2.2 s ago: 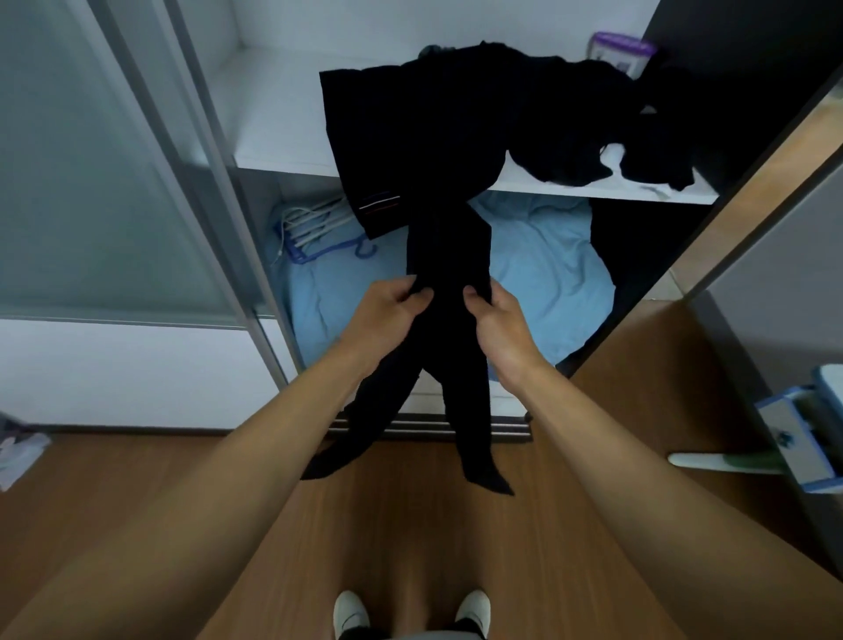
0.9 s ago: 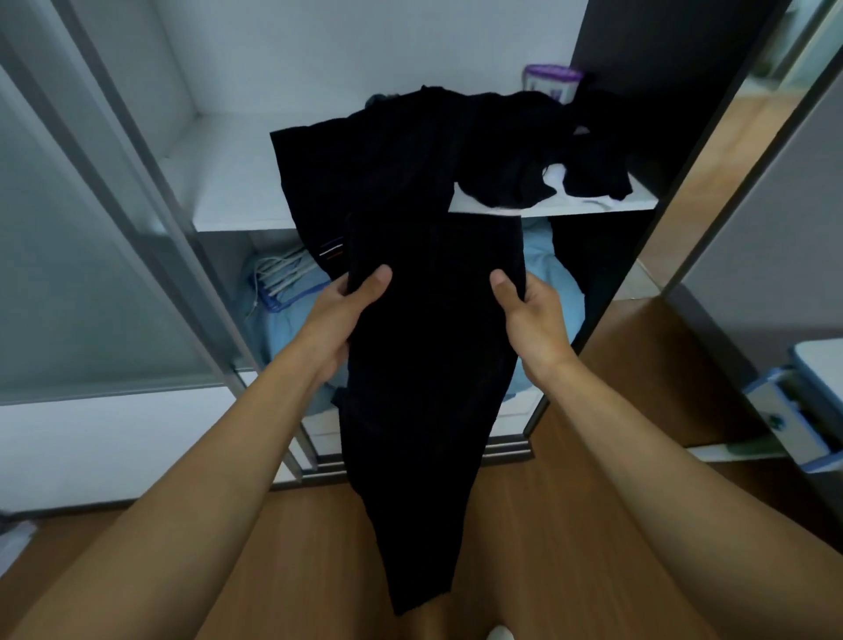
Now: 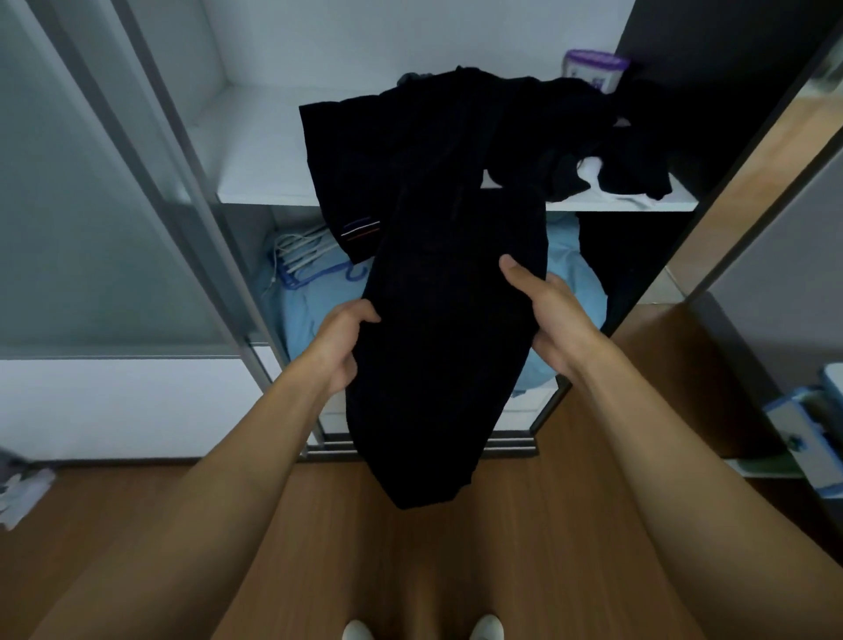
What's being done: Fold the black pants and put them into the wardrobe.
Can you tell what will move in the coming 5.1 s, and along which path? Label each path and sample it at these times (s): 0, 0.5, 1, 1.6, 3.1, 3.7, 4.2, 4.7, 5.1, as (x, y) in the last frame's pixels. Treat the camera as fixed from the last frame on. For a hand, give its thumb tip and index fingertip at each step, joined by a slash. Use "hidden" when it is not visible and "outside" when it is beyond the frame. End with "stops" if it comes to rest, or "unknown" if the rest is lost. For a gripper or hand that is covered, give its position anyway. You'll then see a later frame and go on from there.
plain black pants: (445, 337) (425, 369) (447, 393) (433, 397) (438, 428) (432, 400) (408, 405) (413, 419) (411, 431)
left hand: (380, 324)/(393, 321) (360, 292)/(363, 308) (383, 333)/(404, 340) (401, 327)/(413, 335) (394, 357)/(379, 334) (383, 332)/(384, 314) (356, 335)/(361, 317) (366, 353)/(373, 330) (382, 400)/(375, 348)
right hand: (499, 257)/(486, 257) (485, 294)/(468, 289) (497, 293)/(471, 311) (489, 330)/(477, 337) (487, 372)/(479, 368) (480, 340)/(478, 333) (465, 344)/(470, 316) (458, 376)/(451, 356) (452, 417)/(451, 367)

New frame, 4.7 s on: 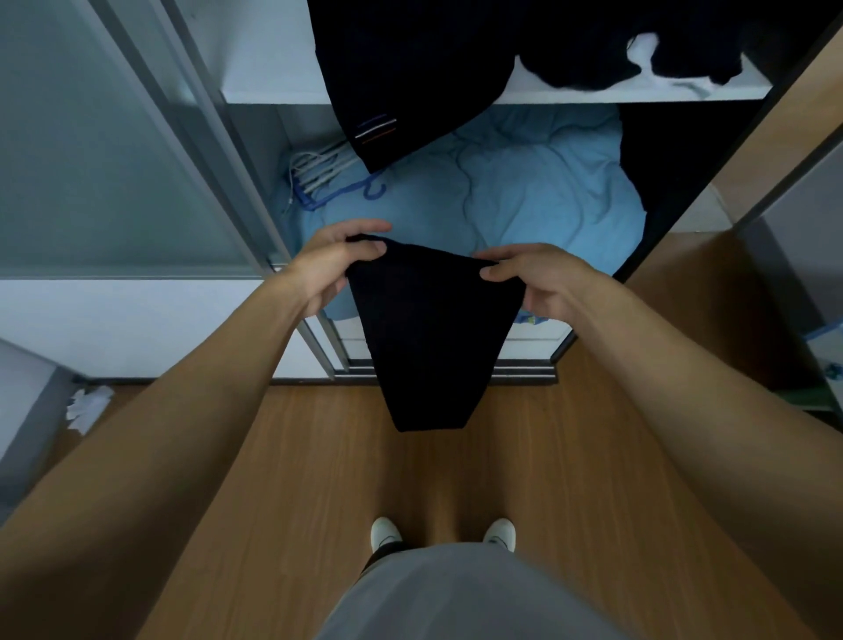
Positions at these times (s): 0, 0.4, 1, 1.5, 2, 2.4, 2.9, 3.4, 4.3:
plain black pants: (432, 323) (430, 336) (439, 314) (449, 324) (442, 297) (458, 295) (467, 264) (444, 293) (431, 331)
left hand: (384, 256)/(391, 233) (401, 305)/(393, 255) (405, 266)/(398, 211) (410, 266)/(402, 248) (413, 299)/(404, 265) (440, 247)/(436, 236) (421, 268)/(418, 264) (388, 182)/(415, 214) (407, 227)/(415, 244)
right hand: (479, 280)/(472, 261) (471, 321)/(472, 274) (498, 261)/(489, 262) (514, 289)/(519, 276) (493, 244)/(492, 255) (507, 260)/(513, 250) (510, 191)/(494, 199) (496, 254)/(492, 255) (483, 274)/(478, 278)

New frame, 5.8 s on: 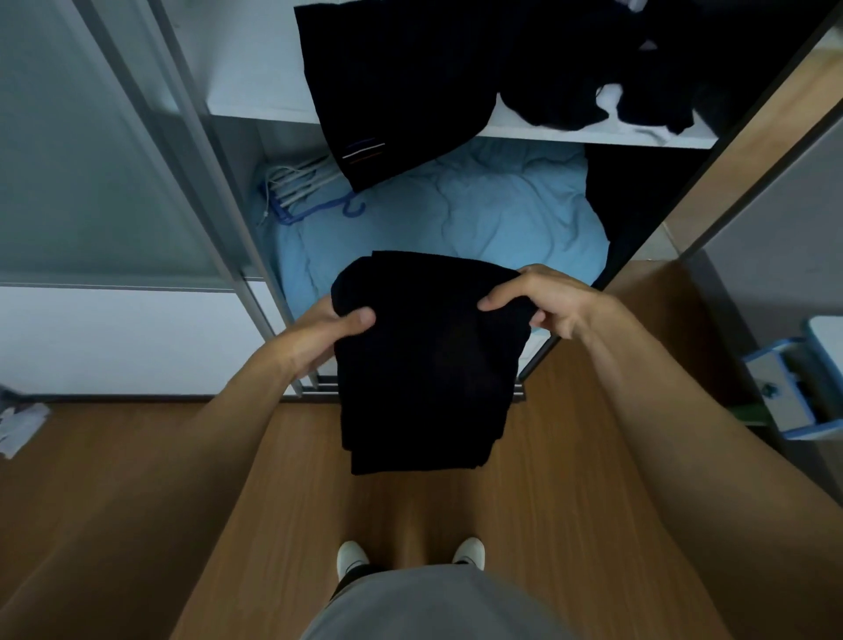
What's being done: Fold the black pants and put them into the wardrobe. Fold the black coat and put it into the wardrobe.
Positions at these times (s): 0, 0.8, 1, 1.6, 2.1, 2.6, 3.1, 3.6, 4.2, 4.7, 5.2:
plain black pants: (428, 359) (382, 327) (366, 323) (309, 260) (362, 224) (360, 124) outside outside (222, 13) (226, 26) (226, 26)
left hand: (383, 317)/(384, 295) (342, 275)/(327, 254) (309, 293)/(287, 244) (287, 276)/(272, 252) (294, 270)/(314, 241) (352, 132)/(350, 71) outside outside (242, 46)/(229, 29) (331, 35)/(312, 8) (364, 77)/(354, 88)
right hand: (482, 313)/(477, 305) (441, 266)/(431, 266) (411, 249)/(400, 254) (379, 188)/(371, 182) (439, 211)/(369, 222) (426, 107)/(373, 104) outside outside (279, 31)/(282, 36) (405, 26)/(413, 10) (475, 65)/(503, 48)

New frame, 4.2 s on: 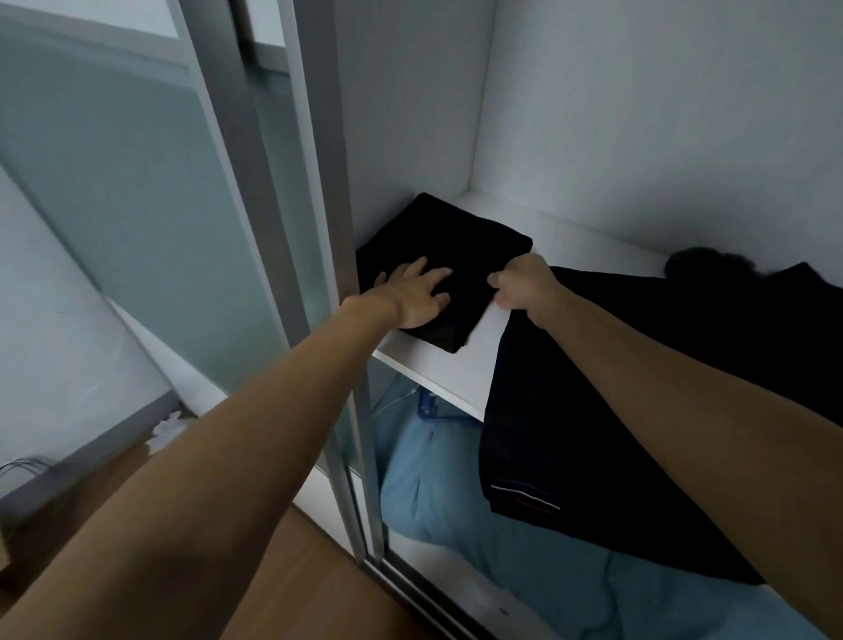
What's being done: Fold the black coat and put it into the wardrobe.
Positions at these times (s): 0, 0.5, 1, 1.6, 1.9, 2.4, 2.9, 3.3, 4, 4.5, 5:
black pants with small stripes: (606, 416) (606, 416) (644, 425) (660, 497) (671, 563) outside outside outside outside outside outside
left hand: (445, 294)/(445, 268) (550, 328)/(542, 284) (572, 388)/(552, 394) (732, 398)/(655, 341) (708, 522)/(757, 504) (713, 606)/(743, 610) outside outside outside outside outside
right hand: (495, 285)/(496, 291) (668, 354)/(690, 330) (784, 468)/outside (738, 539)/(721, 518) (821, 618)/(763, 582) outside/(838, 630) outside outside outside outside outside

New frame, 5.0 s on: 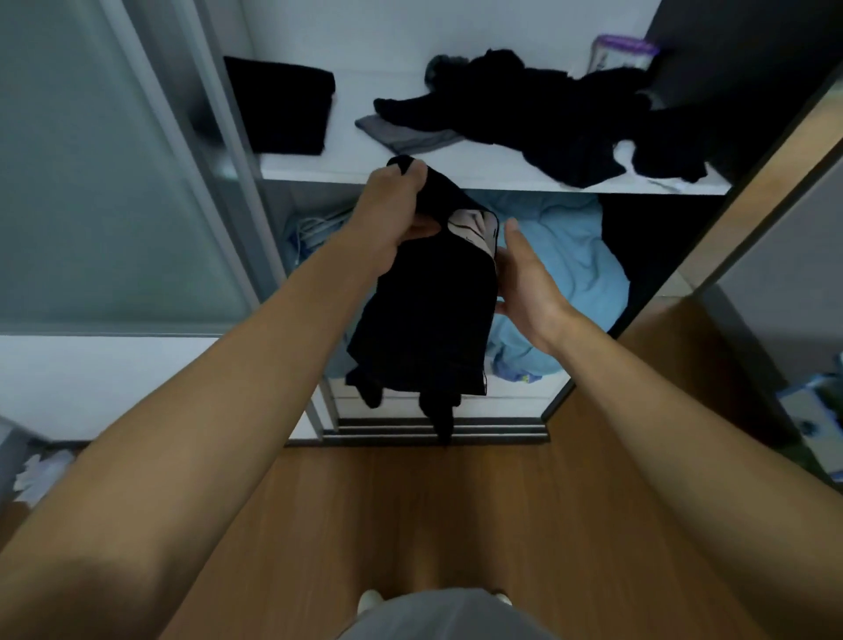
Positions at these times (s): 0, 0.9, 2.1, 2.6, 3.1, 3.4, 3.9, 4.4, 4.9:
black pants with small stripes: (428, 303) (510, 364) (514, 337) (511, 366) (493, 364) (498, 355) (495, 338) (483, 368) (474, 345)
left hand: (417, 167)/(426, 180) (482, 274)/(487, 214) (522, 277)/(487, 278) (512, 264)/(511, 278) (488, 281)/(483, 276) (483, 239)/(496, 243) (462, 252)/(478, 255) (462, 269)/(484, 271) (476, 264)/(477, 247)
right hand: (502, 224)/(458, 243) (488, 284)/(512, 280) (548, 262)/(565, 269) (537, 268)/(569, 276) (522, 284)/(551, 294) (525, 316)/(550, 318) (524, 289)/(525, 266) (514, 302)/(533, 307) (521, 285)/(517, 268)

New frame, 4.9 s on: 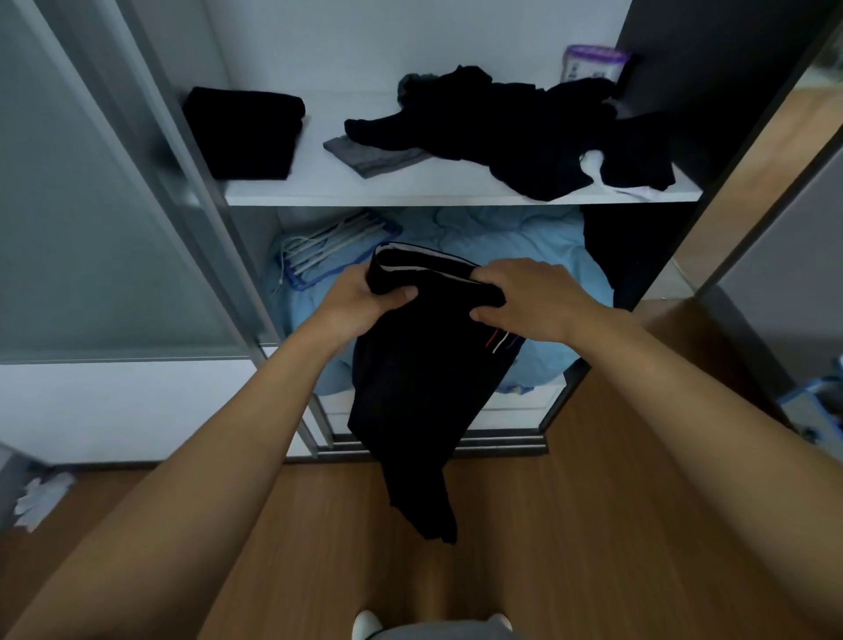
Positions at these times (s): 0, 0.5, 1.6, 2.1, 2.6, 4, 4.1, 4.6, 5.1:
black pants with small stripes: (421, 369) (426, 335) (451, 336) (454, 332) (419, 358) (431, 389) (439, 392) (442, 396) (436, 403)
left hand: (420, 288)/(419, 271) (409, 274)/(409, 259) (407, 225)/(412, 235) (415, 248)/(418, 247) (376, 280)/(379, 271) (386, 337)/(400, 338) (388, 341)/(397, 338) (372, 315)/(371, 316) (378, 339)/(392, 320)
right hand: (467, 306)/(466, 288) (495, 281)/(507, 256) (509, 246)/(492, 257) (522, 236)/(496, 247) (468, 313)/(456, 302) (500, 322)/(486, 318) (501, 321)/(485, 319) (512, 338)/(505, 341) (510, 359)/(507, 339)

